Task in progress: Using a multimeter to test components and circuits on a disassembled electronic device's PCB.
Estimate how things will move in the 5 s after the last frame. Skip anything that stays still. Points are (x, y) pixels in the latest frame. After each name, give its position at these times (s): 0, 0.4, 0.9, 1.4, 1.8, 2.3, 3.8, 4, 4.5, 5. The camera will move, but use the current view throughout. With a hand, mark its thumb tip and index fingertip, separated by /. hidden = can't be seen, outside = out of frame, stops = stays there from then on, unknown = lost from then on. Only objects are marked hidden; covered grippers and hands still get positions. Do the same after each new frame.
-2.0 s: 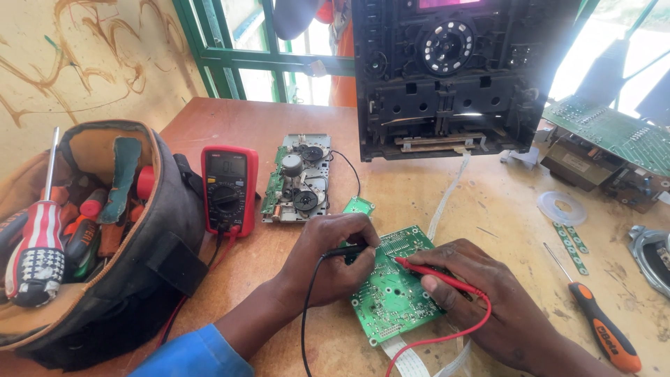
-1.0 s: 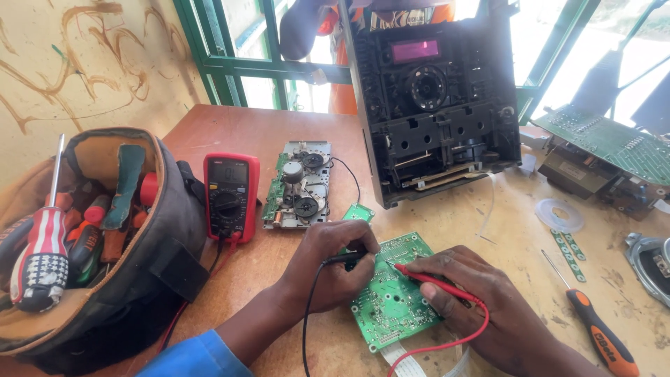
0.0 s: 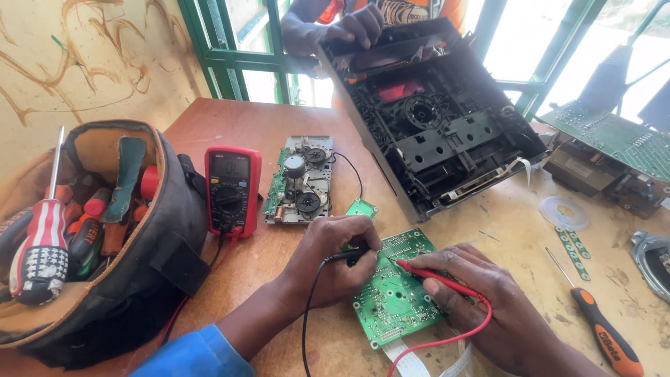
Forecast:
black multimeter probe: (349, 254) (349, 254) (354, 255) (357, 248) (358, 232) stops
left hand: (369, 252)/(375, 254) (370, 253)/(376, 254) (369, 256)/(379, 253) (382, 252)/(379, 252) (386, 240)/(376, 238) (391, 244)/(381, 243) (389, 245)/(378, 244) stops
right hand: (427, 285)/(405, 266) (427, 285)/(405, 267) (427, 283)/(407, 264) (429, 279)/(411, 261) (433, 275)/(415, 259) stops

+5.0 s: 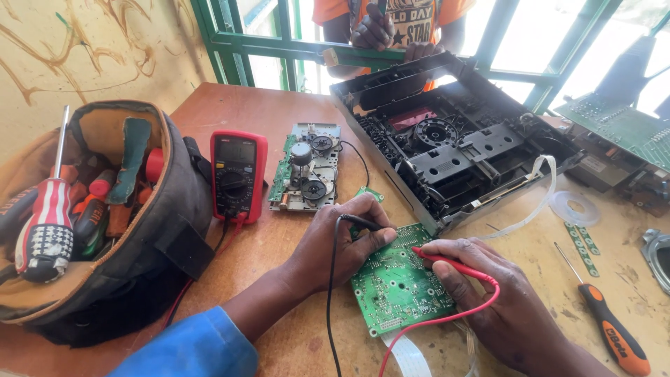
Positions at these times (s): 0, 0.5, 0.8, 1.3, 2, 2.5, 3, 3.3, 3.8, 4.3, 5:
black multimeter probe: (363, 223) (364, 223) (368, 227) (370, 230) (371, 231) (364, 225) (364, 225) (357, 219) (356, 227) (346, 235) (341, 239)
large green circuit board: (400, 283) (400, 283) (400, 283) (400, 283) (400, 283) (410, 290) stops
left hand: (394, 233)/(384, 233) (393, 236)/(384, 233) (394, 239)/(385, 235) (395, 240)/(386, 236) (397, 241)/(386, 237) (393, 237)/(384, 237) (394, 238)/(383, 240) (389, 227)/(379, 230) (390, 236)/(379, 241) (386, 248)/(372, 254) (378, 257)/(367, 258)

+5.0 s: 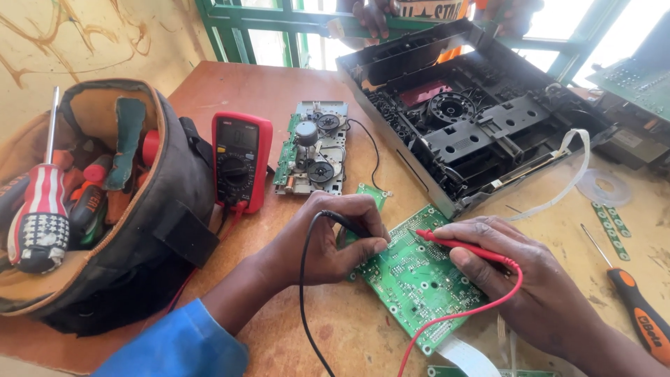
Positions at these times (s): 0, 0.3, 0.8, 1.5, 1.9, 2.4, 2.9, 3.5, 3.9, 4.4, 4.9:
black multimeter probe: (350, 225) (349, 226) (350, 228) (350, 226) (360, 225) (370, 228) (373, 228) (366, 217) (365, 214) (368, 217) (369, 218)
left hand: (390, 244)/(379, 245) (390, 247)/(381, 247) (393, 248)/(380, 247) (391, 246)/(383, 245) (395, 234)/(393, 232) (400, 236)/(404, 232) (404, 235)/(402, 231) (399, 224)/(394, 217) (398, 225)/(395, 220) (400, 233)/(401, 225) (403, 232)/(402, 225)
right hand: (457, 255)/(426, 234) (456, 255)/(429, 235) (454, 257)/(426, 237) (457, 250)/(429, 230) (458, 247)/(437, 227) (456, 250)/(436, 229) (454, 251)/(431, 229) (457, 250)/(433, 227) stops

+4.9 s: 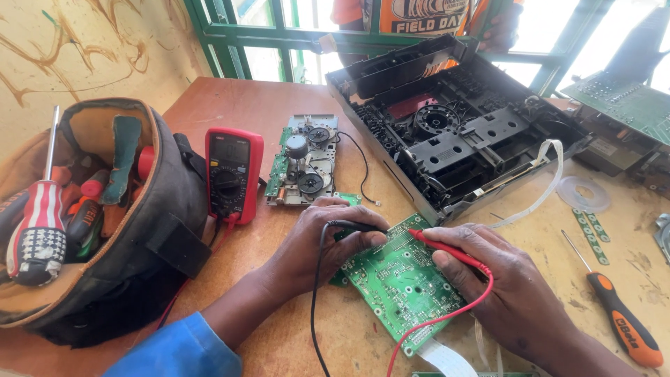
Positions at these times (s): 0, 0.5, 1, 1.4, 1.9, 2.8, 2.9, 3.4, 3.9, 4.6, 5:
black multimeter probe: (355, 226) (357, 227) (348, 214) (349, 234) (342, 237) (350, 244) stops
red multimeter probe: (450, 249) (450, 250) (442, 253) (435, 261) (429, 261) (451, 284) (456, 287) (454, 297) (457, 308) (446, 306) (444, 302)
large green circuit board: (404, 285) (404, 285) (412, 293) (413, 306) (420, 306) (436, 287) (434, 286) (422, 279) (430, 281) stops
narrow green circuit board: (342, 237) (342, 237) (342, 237) (345, 307) (352, 309) (349, 321) (346, 324) (330, 325) stops
left hand: (387, 239)/(387, 233) (386, 241)/(388, 232) (377, 221)/(384, 217) (384, 242)/(392, 235) (380, 244)/(390, 234) (403, 264)/(379, 235) (402, 268)/(376, 236) (403, 278)/(378, 240) (397, 275)/(382, 239) (391, 275)/(382, 238) (389, 274)/(381, 238)
right hand: (438, 261)/(421, 234) (438, 259)/(421, 236) (412, 312)/(414, 248) (413, 376)/(415, 252) outside/(416, 260) (420, 357)/(455, 308) outside/(460, 311) (447, 364)/(459, 319) (481, 347)/(463, 332) (449, 362)/(447, 330) outside/(442, 324)

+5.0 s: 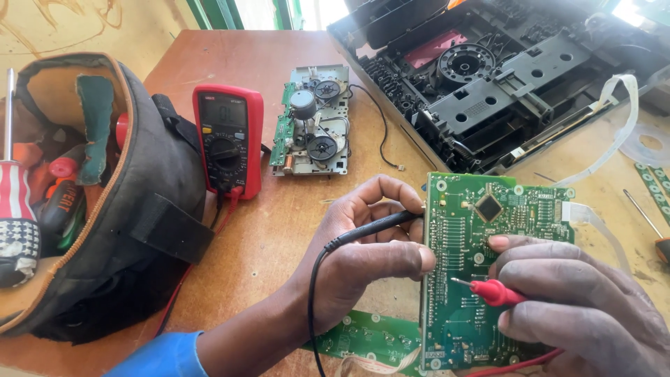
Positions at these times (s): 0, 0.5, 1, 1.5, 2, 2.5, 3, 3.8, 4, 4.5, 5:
black multimeter probe: (377, 225) (378, 224) (380, 229) (379, 228) (380, 228) (381, 228) (378, 223) (380, 222) (380, 221) (363, 212) (357, 240)
red multimeter probe: (502, 293) (528, 281) (519, 281) (542, 285) (531, 308) (525, 313) (513, 314) (520, 307) (518, 303) (499, 295) (493, 291)
large green circuit board: (494, 272) (492, 271) (489, 273) (484, 275) (480, 278) (479, 277) (475, 274) (475, 275) (474, 276) (465, 272) (465, 271)
left hand: (433, 262)/(416, 214) (430, 263)/(416, 214) (437, 269)/(421, 216) (435, 262)/(419, 217) (435, 262)/(418, 219) (434, 260)/(418, 219) (425, 252)/(415, 215) (422, 248)/(410, 216) (418, 246)/(407, 217) (387, 213)/(391, 203) (389, 268)/(390, 269)
right hand: outside/(501, 320) (555, 361)/(515, 291) (513, 307)/(503, 280) (540, 312)/(512, 254) (533, 316)/(504, 291) (515, 322)/(483, 283) (472, 316)/(465, 285) (485, 315)/(463, 284) (481, 307)/(458, 283) (470, 306)/(442, 275) (471, 299)/(433, 262)

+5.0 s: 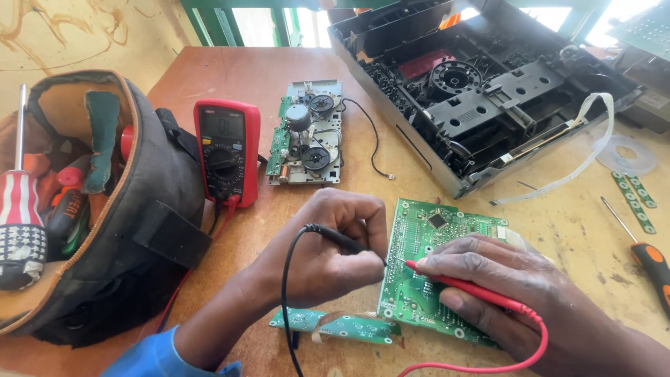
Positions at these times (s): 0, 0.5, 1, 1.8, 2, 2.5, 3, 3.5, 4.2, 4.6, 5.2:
black multimeter probe: (343, 241) (346, 238) (343, 235) (380, 258) (388, 252) (394, 250) (391, 252) (390, 251) (388, 249) (387, 249) (395, 245)
red multimeter probe: (469, 288) (467, 288) (461, 291) (523, 255) (533, 250) (525, 254) (521, 260) stops
large green circuit board: (444, 270) (444, 270) (444, 273) (457, 284) (451, 282) stops
left hand: (373, 268)/(374, 268) (376, 265)/(377, 265) (374, 261)/(373, 263) (419, 258)/(427, 237) (422, 259)/(433, 237) (425, 265)/(441, 245) (423, 266)/(439, 247) (421, 265)/(436, 246) (422, 263)/(437, 245) (422, 263)/(437, 246) (429, 264)/(441, 245)
right hand: (449, 296)/(415, 262) (448, 299)/(415, 266) (445, 300)/(411, 267) (487, 257)/(467, 240) (495, 256)/(481, 234) (491, 259)/(473, 243) (488, 268)/(472, 248) (488, 267)/(469, 251) (489, 266)/(469, 251) (488, 268)/(468, 252) (492, 262)/(472, 244)

